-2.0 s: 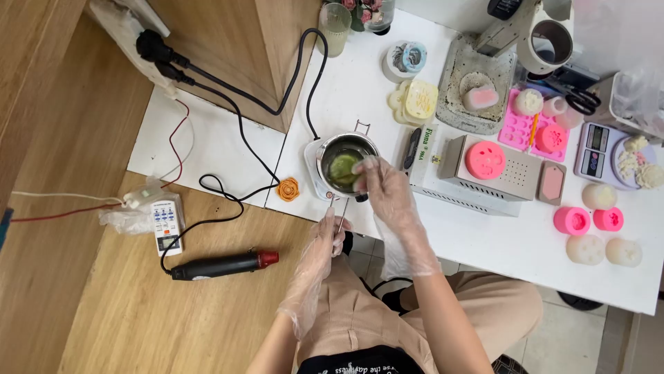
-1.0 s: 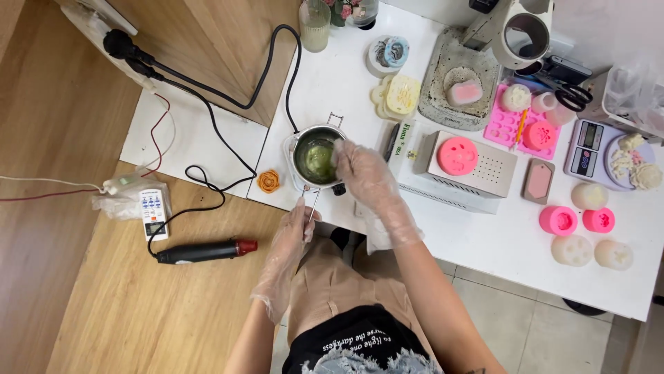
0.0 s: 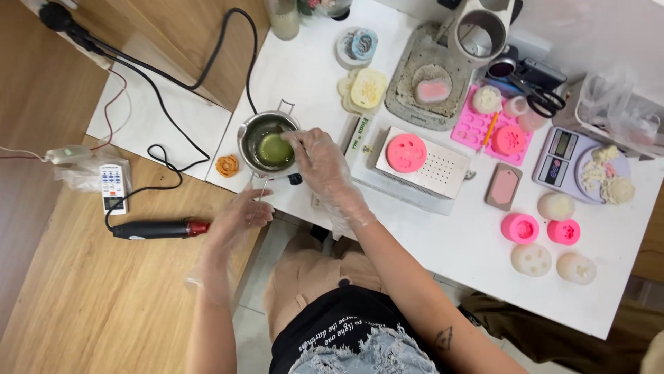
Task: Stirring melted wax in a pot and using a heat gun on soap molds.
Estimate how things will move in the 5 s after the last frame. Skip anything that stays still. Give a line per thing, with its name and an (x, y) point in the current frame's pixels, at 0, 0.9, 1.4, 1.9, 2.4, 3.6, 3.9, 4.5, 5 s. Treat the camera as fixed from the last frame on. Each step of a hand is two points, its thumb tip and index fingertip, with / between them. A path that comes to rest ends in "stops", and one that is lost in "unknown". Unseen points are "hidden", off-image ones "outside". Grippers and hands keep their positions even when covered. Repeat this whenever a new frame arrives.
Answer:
small steel melting pot with wire handle: (271, 144) (339, 135) (385, 140) (392, 141) (393, 142) (368, 147) (342, 148) (267, 137) (255, 140)
small gold spoon: (282, 139) (405, 144) (412, 156) (413, 159) (428, 157) (411, 142) (380, 140) (293, 130) (277, 130)
left hand: (248, 185)/(269, 194) (332, 194)/(323, 220) (370, 197)/(358, 215) (372, 198)/(358, 214) (371, 199)/(358, 216) (357, 204)/(352, 225) (336, 204)/(333, 228) (273, 187)/(263, 217) (264, 185)/(261, 210)
right hand: (294, 143)/(287, 138) (470, 146)/(451, 152) (467, 150)/(449, 159) (468, 153)/(450, 164) (482, 167)/(460, 175) (470, 161)/(449, 166) (434, 150)/(418, 157) (336, 124)/(321, 131) (314, 122)/(303, 129)

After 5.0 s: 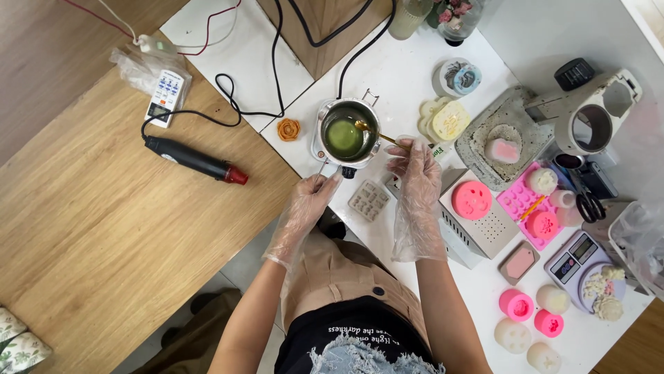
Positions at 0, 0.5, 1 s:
small gold spoon: (378, 133) (364, 129) (344, 132)
left hand: (338, 177)/(322, 198) (338, 176)/(335, 189) (330, 194)/(330, 196)
right hand: (419, 142)/(401, 143) (401, 137)/(386, 137) (375, 132)/(361, 134)

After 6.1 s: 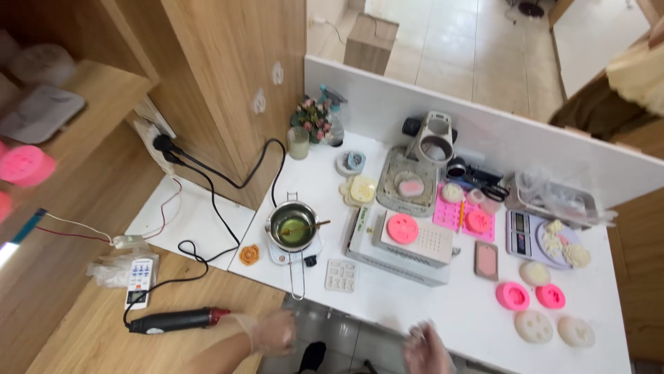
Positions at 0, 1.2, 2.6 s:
left hand: (291, 351)/(284, 341) (301, 340)/(275, 335) (309, 329)/(302, 321)

